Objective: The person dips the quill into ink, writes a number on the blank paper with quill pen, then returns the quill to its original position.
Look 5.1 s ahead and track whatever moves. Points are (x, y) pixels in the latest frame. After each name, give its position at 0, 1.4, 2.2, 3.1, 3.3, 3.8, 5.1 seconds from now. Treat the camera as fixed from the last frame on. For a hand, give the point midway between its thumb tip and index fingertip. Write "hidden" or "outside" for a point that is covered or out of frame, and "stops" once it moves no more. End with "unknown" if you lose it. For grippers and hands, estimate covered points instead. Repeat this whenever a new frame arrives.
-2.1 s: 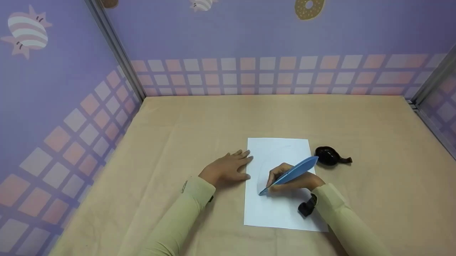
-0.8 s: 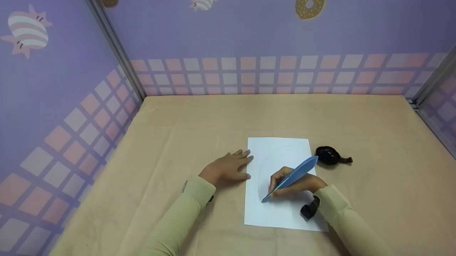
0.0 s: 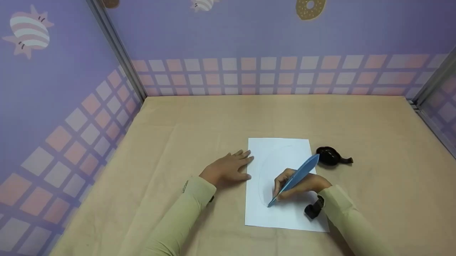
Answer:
blue feather quill pen: (296, 178) (303, 179) (310, 180) (316, 179) (318, 179) (320, 178) (326, 173)
right hand: (276, 195) (284, 200) (291, 202) (298, 201) (300, 201) (303, 200) (309, 195)

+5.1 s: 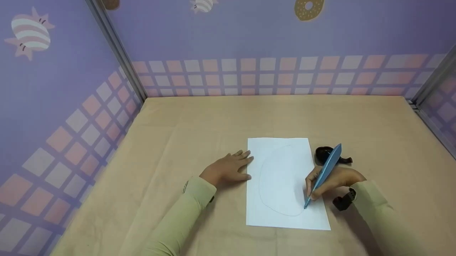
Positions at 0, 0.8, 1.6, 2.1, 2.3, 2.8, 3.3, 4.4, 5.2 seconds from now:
blue feather quill pen: (325, 173) (330, 168) (333, 165) (333, 162) (334, 161) (333, 159) (329, 158) (324, 158) (319, 156)
right hand: (308, 195) (312, 189) (313, 184) (311, 179) (311, 178) (309, 174) (305, 171) (299, 167) (293, 165)

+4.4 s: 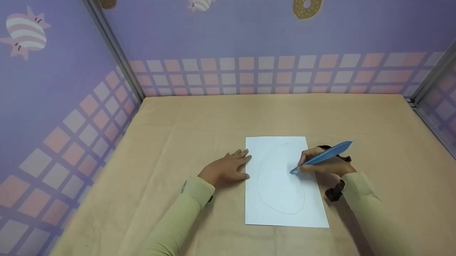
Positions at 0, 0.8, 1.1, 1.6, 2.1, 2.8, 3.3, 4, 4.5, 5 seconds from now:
blue feather quill pen: (323, 156) (318, 155) (317, 155) (315, 155) (312, 155) (307, 155) (306, 156) (303, 156) (299, 156) (296, 157)
right hand: (298, 166) (292, 164) (291, 164) (289, 164) (286, 164) (282, 164) (281, 165) (278, 165) (275, 166) (272, 167)

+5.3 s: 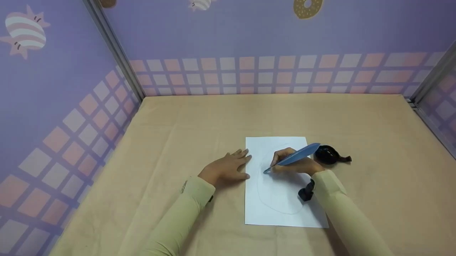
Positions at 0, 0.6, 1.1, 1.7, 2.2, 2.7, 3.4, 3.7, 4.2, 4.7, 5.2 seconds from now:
blue feather quill pen: (294, 158) (292, 158) (294, 158) (293, 159) (291, 160) (289, 161) (289, 162) (289, 162) (291, 160) (300, 159) (313, 159)
right hand: (270, 167) (269, 167) (269, 168) (268, 168) (267, 170) (266, 170) (266, 170) (266, 171) (267, 169) (272, 163) (282, 156)

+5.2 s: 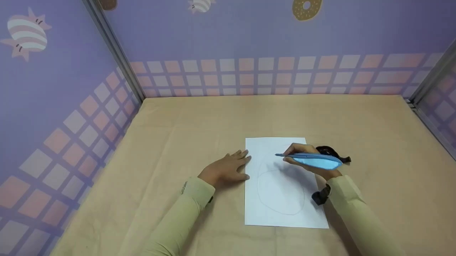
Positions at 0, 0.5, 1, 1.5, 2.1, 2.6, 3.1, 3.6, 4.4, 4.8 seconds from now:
blue feather quill pen: (312, 160) (323, 161) (336, 161) (342, 166) (351, 171) (354, 175) (354, 178) (352, 185) (354, 189) (354, 189)
right hand: (282, 156) (293, 152) (306, 149) (317, 150) (328, 155) (337, 155) (342, 159) (341, 164) stops

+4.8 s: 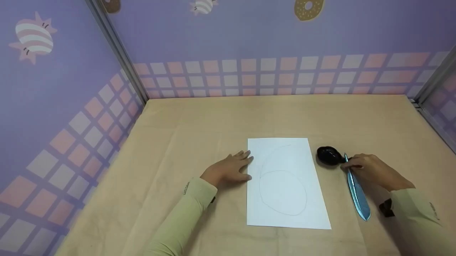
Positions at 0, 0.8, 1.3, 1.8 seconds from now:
right hand: (343, 166) (346, 166) (348, 162) (346, 143)

